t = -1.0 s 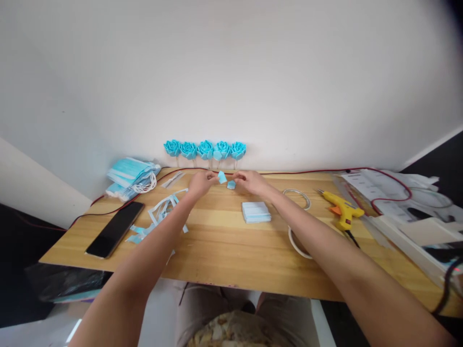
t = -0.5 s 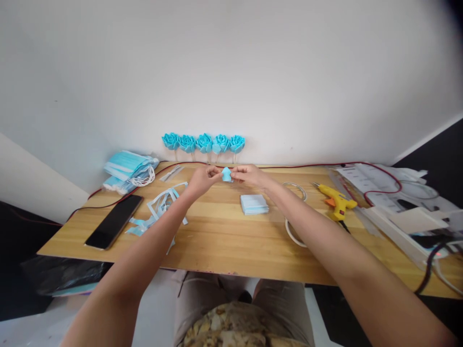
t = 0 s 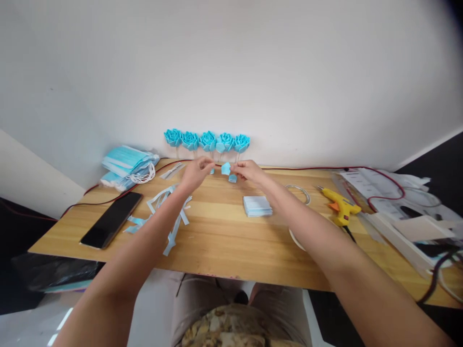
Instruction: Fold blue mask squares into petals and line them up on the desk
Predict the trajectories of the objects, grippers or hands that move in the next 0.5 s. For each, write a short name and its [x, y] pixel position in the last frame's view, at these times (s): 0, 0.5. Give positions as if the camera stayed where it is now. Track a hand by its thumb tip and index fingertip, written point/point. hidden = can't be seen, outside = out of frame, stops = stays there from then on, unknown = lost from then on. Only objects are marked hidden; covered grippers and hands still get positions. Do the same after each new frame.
left hand: [214, 165]/[214, 165] [192, 159]/[195, 156]

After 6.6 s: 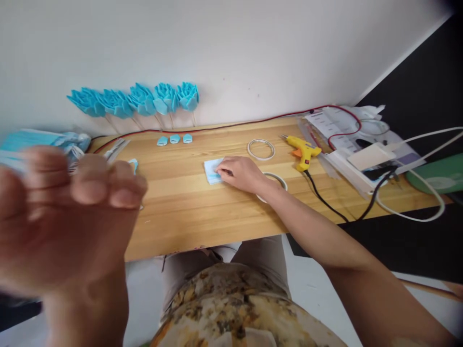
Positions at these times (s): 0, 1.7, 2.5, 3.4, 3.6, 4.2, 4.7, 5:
blue and white mask square: [213, 170] [226, 149] [211, 154] [209, 158] [210, 158] [212, 158] [213, 159] [216, 161]
right hand: [221, 171]/[219, 176] [234, 149]/[229, 151] [234, 155]/[223, 142] [221, 163]/[221, 164] [223, 161]/[223, 162] [225, 160]/[223, 156] [223, 164]/[219, 149] [223, 166]/[216, 148]

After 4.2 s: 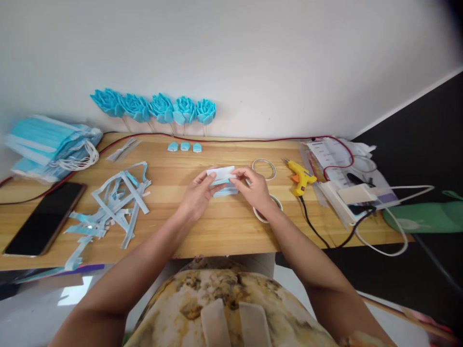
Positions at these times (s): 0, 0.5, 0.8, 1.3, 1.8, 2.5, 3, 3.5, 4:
left hand: [217, 173]/[219, 169] [221, 181]/[218, 169] [224, 183]/[220, 169] [223, 181]/[220, 169] [219, 174]/[218, 166] [215, 172]/[213, 180] [219, 175]/[212, 187] [222, 178]/[214, 190] [220, 176]/[217, 187]
right hand: [232, 179]/[231, 175] [230, 182]/[228, 167] [229, 184]/[226, 166] [229, 183]/[227, 167] [225, 178]/[224, 161] [232, 179]/[223, 161] [222, 183]/[220, 184] [224, 178]/[225, 178] [225, 177]/[227, 177]

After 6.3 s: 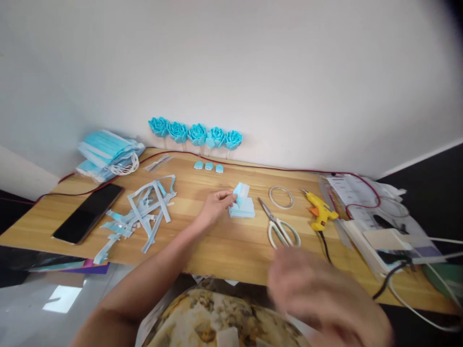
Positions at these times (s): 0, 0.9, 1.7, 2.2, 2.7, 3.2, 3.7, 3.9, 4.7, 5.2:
blue and white mask square: [241, 192] [246, 210] [244, 212] [245, 211] [245, 210] [244, 211] [250, 202] [250, 202] [243, 198] [244, 198]
left hand: [239, 196]/[237, 202] [247, 205]/[240, 213] stops
right hand: [268, 210]/[263, 195] [251, 203]/[248, 204] [253, 205]/[246, 208] [251, 202]/[250, 211] [249, 204]/[250, 210] [245, 210]/[249, 216] [252, 200]/[256, 208] [251, 202]/[256, 209] [249, 203]/[249, 206] [251, 204]/[251, 207]

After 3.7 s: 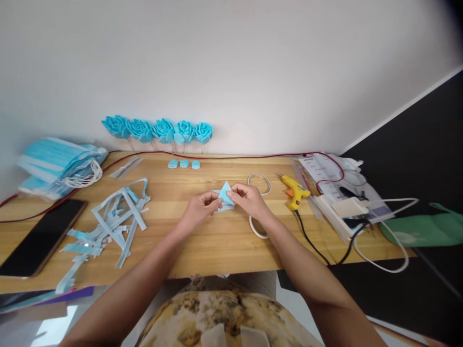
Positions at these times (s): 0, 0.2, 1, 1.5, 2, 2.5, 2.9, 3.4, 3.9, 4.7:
right hand: [228, 192]/[233, 199] [227, 194]/[233, 200] [225, 196]/[226, 198] [227, 196]/[228, 199] [225, 195]/[223, 196] [229, 190]/[233, 195] [227, 193]/[232, 197] [225, 195]/[232, 200] [228, 191]/[229, 191] [227, 192]/[228, 197]

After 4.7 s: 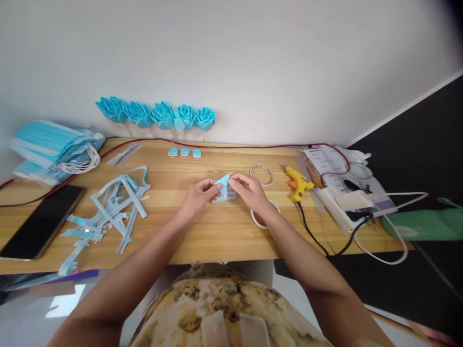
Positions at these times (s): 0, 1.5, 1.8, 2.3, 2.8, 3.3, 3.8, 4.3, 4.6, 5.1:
blue and white mask square: [224, 183] [226, 184] [226, 184] [225, 184] [222, 180] [222, 180] [225, 181] [224, 183] [227, 184] [228, 192]
left hand: [224, 185]/[220, 191] [221, 185]/[220, 190] [221, 184]/[220, 190] [223, 183]/[220, 191] [220, 180]/[219, 188] [221, 183]/[220, 189] [222, 182]/[220, 191] [226, 188]/[222, 191] [216, 178]/[219, 184] [228, 191]/[221, 197]
right hand: [229, 181]/[230, 187] [228, 184]/[232, 186] [228, 183]/[232, 185] [228, 182]/[228, 186] [224, 189]/[226, 189] [226, 186]/[227, 186] [228, 186]/[228, 177] [226, 188]/[225, 173] [229, 185]/[228, 170] [230, 183]/[228, 168]

